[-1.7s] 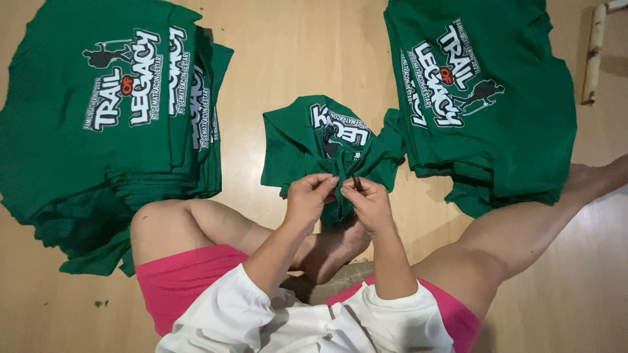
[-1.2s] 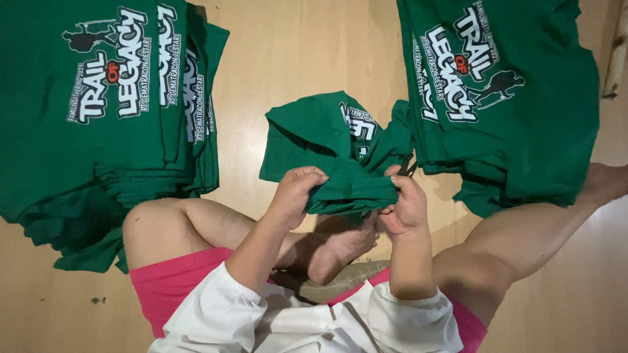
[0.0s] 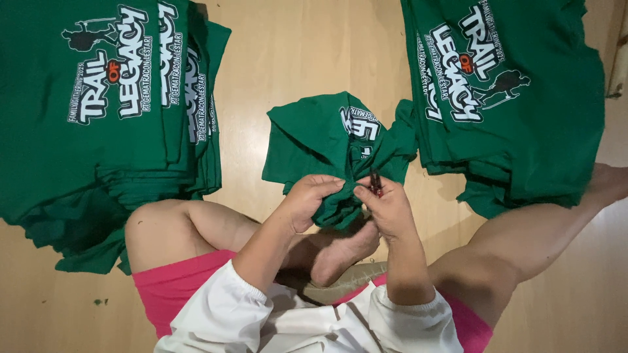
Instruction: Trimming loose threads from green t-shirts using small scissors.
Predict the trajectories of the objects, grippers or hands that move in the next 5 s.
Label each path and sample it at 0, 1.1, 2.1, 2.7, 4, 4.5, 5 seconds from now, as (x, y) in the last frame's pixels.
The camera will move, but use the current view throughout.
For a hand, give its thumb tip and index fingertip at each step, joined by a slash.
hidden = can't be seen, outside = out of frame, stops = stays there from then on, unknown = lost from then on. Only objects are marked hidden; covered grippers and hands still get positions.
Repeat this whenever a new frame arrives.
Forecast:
small red-handled thread snips: (377, 185) (380, 179) (384, 180) (402, 172) (407, 176) (403, 177) (401, 178)
left hand: (345, 185)/(346, 185) (355, 182)/(356, 163) (353, 182)/(355, 177) (354, 174)/(352, 186) (309, 158)/(309, 159) (305, 159)/(306, 162) (311, 163)/(303, 161)
right hand: (354, 188)/(356, 184) (366, 177)/(362, 190) (364, 177)/(364, 179) (382, 169)/(381, 176) (401, 158)/(400, 171) (400, 159)/(391, 168) (405, 157)/(395, 158)

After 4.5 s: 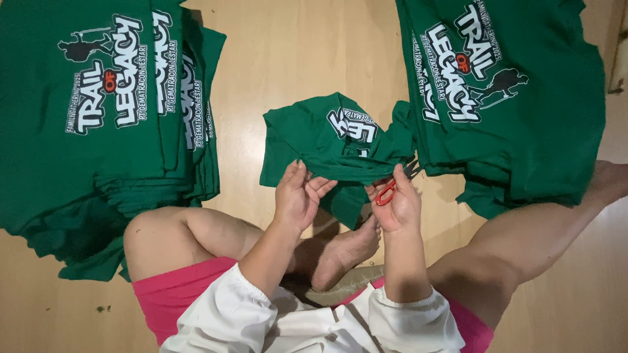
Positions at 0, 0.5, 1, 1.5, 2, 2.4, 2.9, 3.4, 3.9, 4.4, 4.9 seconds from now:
small red-handled thread snips: (400, 180) (397, 182) (397, 174) (389, 179) (397, 178) (381, 187) (384, 190) (381, 186) (381, 191) (380, 197) (360, 210)
left hand: (302, 164)/(303, 167) (309, 168)/(300, 165) (364, 181)/(362, 187) (370, 200)/(350, 207) (331, 150)/(334, 167) (310, 155)/(328, 156) (298, 159)/(321, 167) (338, 180)/(333, 186) (339, 171)/(337, 178) (336, 165)/(339, 169) (328, 170)/(328, 171)
right hand: (397, 161)/(388, 172) (401, 160)/(391, 162) (381, 178)/(376, 181) (372, 180)/(370, 184) (381, 171)/(384, 170) (371, 177)/(373, 180) (388, 171)/(374, 177) (378, 170)/(372, 180) (382, 192)/(385, 184) (353, 197)/(367, 177) (359, 198)/(357, 194)

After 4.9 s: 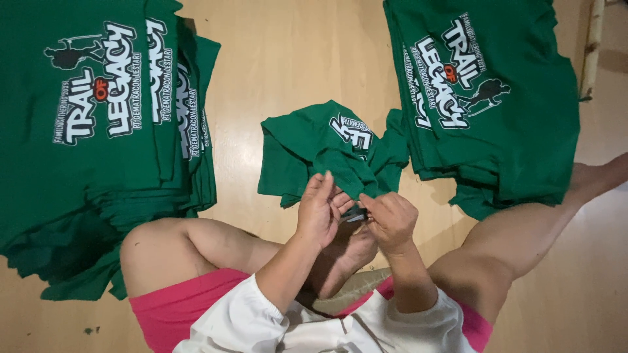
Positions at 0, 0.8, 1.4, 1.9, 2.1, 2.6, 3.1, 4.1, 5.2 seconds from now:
small red-handled thread snips: (363, 216) (370, 217) (382, 194) (374, 198) (373, 197) (386, 195) (386, 196) (376, 201) (380, 201)
left hand: (329, 177)/(328, 178) (348, 177)/(345, 196) (355, 196)/(348, 181) (354, 192)/(345, 182) (352, 191)/(346, 183) (362, 199)/(352, 197) (357, 195)/(350, 184) (356, 198)/(331, 170) (348, 181)/(349, 185)
right hand: (362, 204)/(360, 200) (368, 205)/(370, 205) (383, 194)/(376, 187) (369, 198)/(371, 194) (370, 198)/(371, 194) (365, 200)/(370, 203) (366, 199)/(371, 201) (372, 201)/(373, 196) (375, 197)/(373, 199)

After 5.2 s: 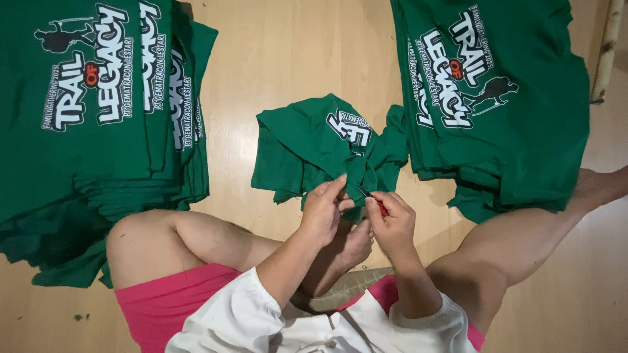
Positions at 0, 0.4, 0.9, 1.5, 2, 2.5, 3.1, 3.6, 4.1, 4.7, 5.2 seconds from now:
small red-handled thread snips: (375, 201) (376, 200) (378, 199) (377, 199) (379, 198) (389, 197) stops
left hand: (343, 178)/(345, 182) (353, 180)/(347, 185) (350, 182)/(346, 180) (350, 183)/(345, 180) (356, 173)/(349, 178) (363, 173)/(359, 179) (366, 177)/(365, 180) (358, 175)/(357, 180) (359, 175)/(354, 179) (364, 184)/(360, 171) (371, 189)/(361, 173)
right hand: (369, 197)/(368, 198) (371, 197)/(371, 197) (374, 196)/(374, 195) (373, 197)/(373, 196) (376, 197)/(376, 196) (384, 195)/(385, 195) (385, 196)/(387, 194) (382, 196)/(384, 194) (382, 196)/(383, 194) (385, 194)/(384, 193) (387, 192)/(388, 190)

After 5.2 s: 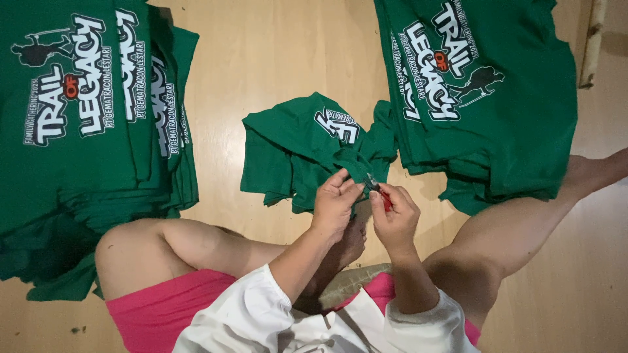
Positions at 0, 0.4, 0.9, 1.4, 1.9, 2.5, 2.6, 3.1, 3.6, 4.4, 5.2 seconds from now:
left hand: (361, 187)/(351, 170) (360, 187)/(348, 165) (359, 189)/(346, 167) (352, 174)/(351, 171) (353, 172)/(347, 179) (353, 172)/(351, 179) (352, 173)/(350, 179) (350, 173)/(349, 179) (360, 180)/(358, 175) (355, 174)/(350, 175) (359, 181)/(354, 176)

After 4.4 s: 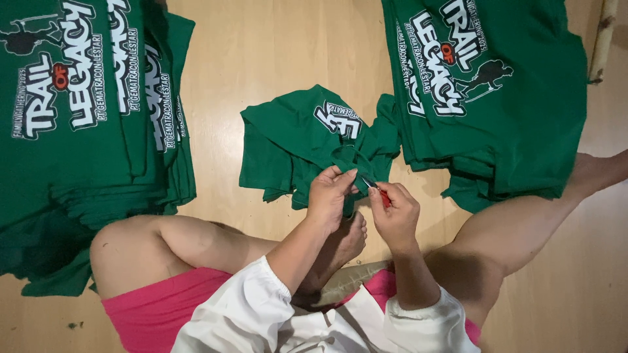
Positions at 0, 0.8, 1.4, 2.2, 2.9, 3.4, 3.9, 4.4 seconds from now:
left hand: (356, 171)/(351, 171) (361, 178)/(355, 172) (360, 179)/(356, 172) (327, 160)/(334, 172) (349, 187)/(343, 173) (351, 181)/(344, 162) (353, 183)/(345, 165) (351, 184)/(345, 167)
right hand: (373, 188)/(374, 187) (374, 187)/(375, 186) (386, 185)/(380, 184) (366, 194)/(374, 198) (371, 188)/(374, 180) (395, 178)/(382, 181) (371, 189)/(373, 179) (369, 188)/(372, 184)

